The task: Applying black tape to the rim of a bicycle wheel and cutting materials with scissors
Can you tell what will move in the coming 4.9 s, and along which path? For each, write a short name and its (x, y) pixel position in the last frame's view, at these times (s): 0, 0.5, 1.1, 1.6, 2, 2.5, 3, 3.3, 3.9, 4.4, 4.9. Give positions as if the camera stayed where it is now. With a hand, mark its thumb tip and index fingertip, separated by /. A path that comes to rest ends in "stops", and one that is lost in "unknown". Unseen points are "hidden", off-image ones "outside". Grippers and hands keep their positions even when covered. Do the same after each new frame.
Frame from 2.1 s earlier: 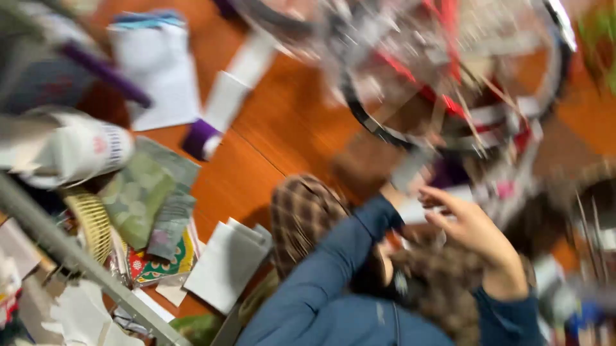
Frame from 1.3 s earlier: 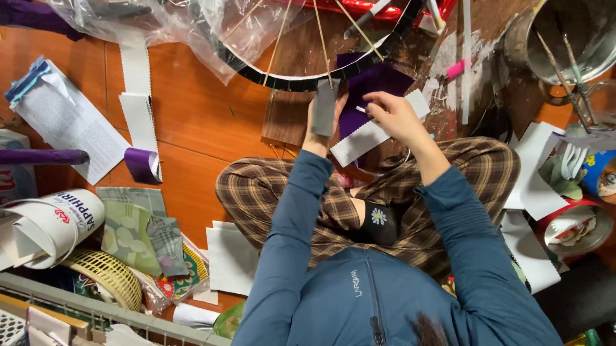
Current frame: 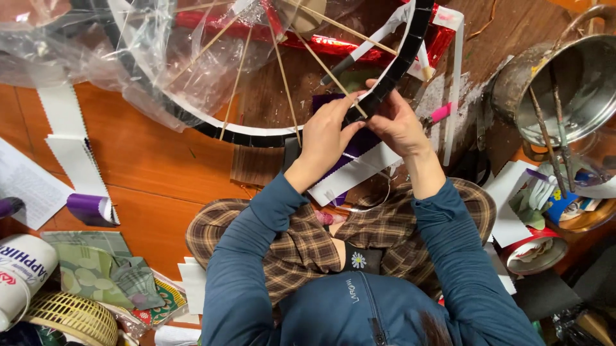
model bicycle wheel with black rim and wooden spokes: (269, 38) (276, 46) (275, 54) (276, 59) (271, 58) (274, 62) (275, 65) (277, 67) (279, 66) (279, 65) (289, 67)
left hand: (364, 124)/(355, 93) (366, 129)/(360, 109) (350, 106)/(352, 112) (348, 106)/(351, 114) (345, 103)/(351, 111) stops
right hand: (370, 117)/(371, 83) (366, 127)/(366, 99) (364, 138)/(365, 119) (376, 140)/(369, 127) (378, 141)/(372, 131) (380, 140)/(374, 131) (381, 142)/(374, 132) (382, 142)/(376, 132) (383, 136)/(377, 128) (361, 120)/(367, 121) (369, 120)/(371, 124)

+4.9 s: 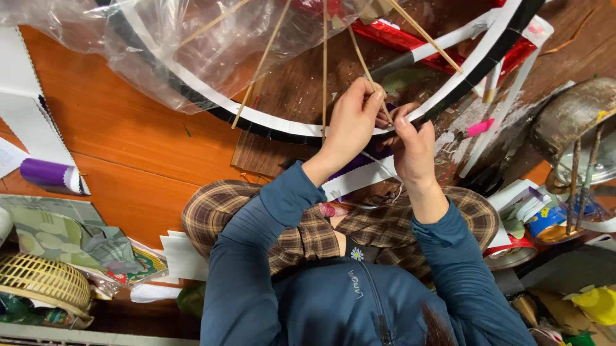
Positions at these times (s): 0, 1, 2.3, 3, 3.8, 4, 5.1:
model bicycle wheel with black rim and wooden spokes: (318, 37) (307, 36) (298, 5) outside outside outside (326, 29)
left hand: (376, 93)/(382, 100) (372, 94)/(381, 100) (374, 76)/(375, 63) (366, 55)/(368, 61) (404, 110)/(399, 81) (404, 107)/(400, 80) (390, 99)/(393, 74)
right hand: (401, 118)/(398, 119) (405, 120)/(400, 116) (398, 101)/(391, 96) (402, 94)/(394, 81) (433, 79)/(397, 79) (433, 78)/(396, 77) outside/(509, 345)

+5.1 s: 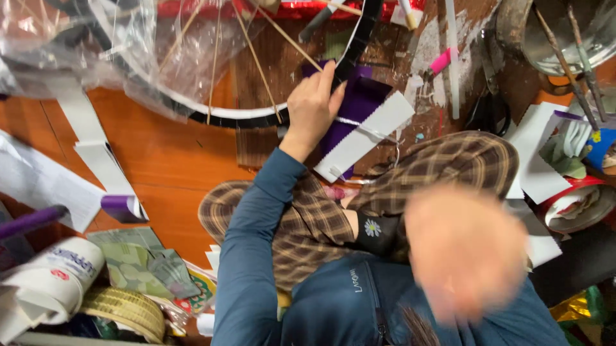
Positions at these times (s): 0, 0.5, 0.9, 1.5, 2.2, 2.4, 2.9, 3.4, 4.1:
model bicycle wheel with black rim and wooden spokes: (231, 29) (253, 87) (253, 87) (243, 105) (213, 66) (200, 60) (185, 46) (186, 43) (181, 45)
left hand: (340, 80)/(328, 57) (248, 120)/(247, 111) (284, 100)/(284, 93) (290, 98)/(295, 101) (290, 102)/(294, 98) (288, 105)/(288, 98) (283, 108)/(286, 102) (283, 107)/(284, 98) (279, 105)/(285, 110)
right hand: (467, 265)/(458, 264) outside outside (322, 149)/(313, 150) (284, 81)/(289, 77) (279, 77)/(285, 75) stops

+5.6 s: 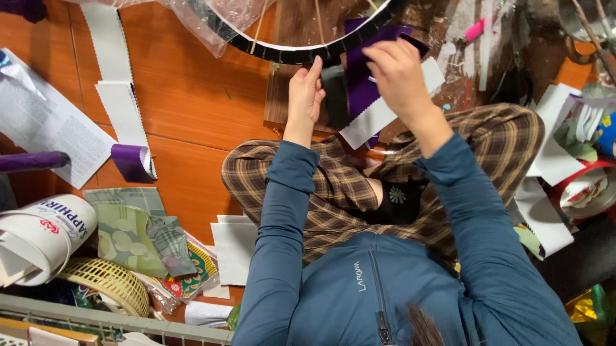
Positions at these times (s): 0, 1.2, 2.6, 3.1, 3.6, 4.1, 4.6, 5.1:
model bicycle wheel with black rim and wooden spokes: (298, 15) (301, 5) (309, 24) (296, 22) outside outside outside outside
strip of black tape: (335, 96) (337, 70) (326, 29) (325, 29) outside (313, 6) outside outside
red-handled scissors: hidden hidden hidden hidden (483, 237) (483, 237) (486, 233) (533, 222)
white backing paper strip: (552, 115) (552, 115) (552, 115) (552, 115) (552, 128) (551, 138) (559, 118) (559, 118)
left hand: (314, 61)/(313, 75) (313, 71)/(326, 69) (331, 62)/(330, 56) (328, 61)/(329, 60) (317, 51)/(323, 50) (322, 52)/(325, 50) (321, 44)/(326, 47) (336, 43)/(338, 49)
right hand: (374, 63)/(366, 50) (336, 57)/(333, 57) (336, 50)/(330, 31) (363, 40)/(358, 13) (543, 119)/(541, 112) (536, 172)/(533, 174) (471, 232)/(492, 221) (518, 207)/(530, 192)

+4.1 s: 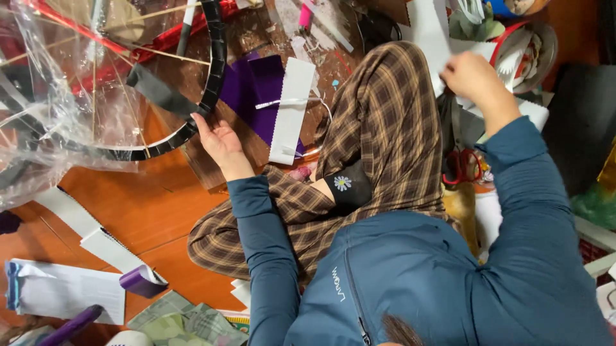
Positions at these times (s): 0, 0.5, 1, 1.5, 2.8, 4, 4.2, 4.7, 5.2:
model bicycle wheel with black rim and wooden spokes: (120, 48) (130, 99) (120, 92) (81, 78) (78, 86) (93, 73) (94, 65) (84, 47) (52, 49)
strip of black tape: (162, 92) (149, 94) (131, 99) (106, 100) (82, 102) hidden hidden outside outside
red-handled scissors: (458, 154) (457, 153) (434, 132) (192, 69) (171, 67) outside outside (297, 5) (258, 38)
white backing paper strip: (430, 40) (398, 25) stops
left hand: (195, 116)/(199, 112) (188, 112)/(197, 110) (189, 107)/(199, 107) (183, 107)/(192, 103) (174, 113)/(184, 106) (185, 110)/(185, 102) (186, 112)/(191, 105) (179, 115)/(193, 99) (217, 123)/(218, 114)
right hand: (445, 76)/(448, 77) (451, 160)/(462, 137) (430, 123)/(433, 103) (239, 77)/(231, 40) (223, 68)/(214, 51) outside outside (310, 16)/outside (301, 6)/outside

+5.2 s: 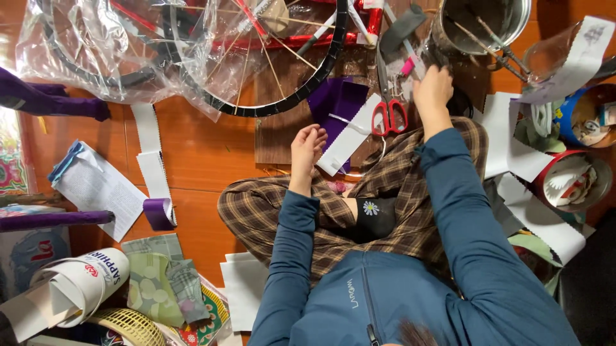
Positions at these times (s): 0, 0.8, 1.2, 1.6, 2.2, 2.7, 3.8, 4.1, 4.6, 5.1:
long translucent glue stick: (406, 46) (353, 174) (287, 161) (293, 165) (284, 125) (297, 106) (281, 130) (261, 142) (254, 136) (260, 131)
pink lighter: (407, 66) (407, 66) (407, 66) (407, 66) (407, 66) (407, 66) (381, 95) (352, 126) (334, 114) (327, 121)
left hand: (312, 129)/(315, 124) (364, 149)/(363, 124) (285, 144)/(306, 142) (283, 154)/(303, 150) (295, 128)/(304, 132) (306, 116)/(314, 117) (294, 131)/(290, 127) (287, 137)/(282, 133) (278, 132)/(275, 129) (282, 132)/(280, 130)
right hand: (415, 83)/(424, 78) (356, 188)/(352, 190) (373, 150)/(372, 140) (357, 131)/(360, 126) (407, 77)/(401, 74) (417, 76)/(416, 67) (378, 99)/(371, 93) (347, 134)/(349, 121) (335, 114)/(334, 112) (331, 114)/(330, 132)

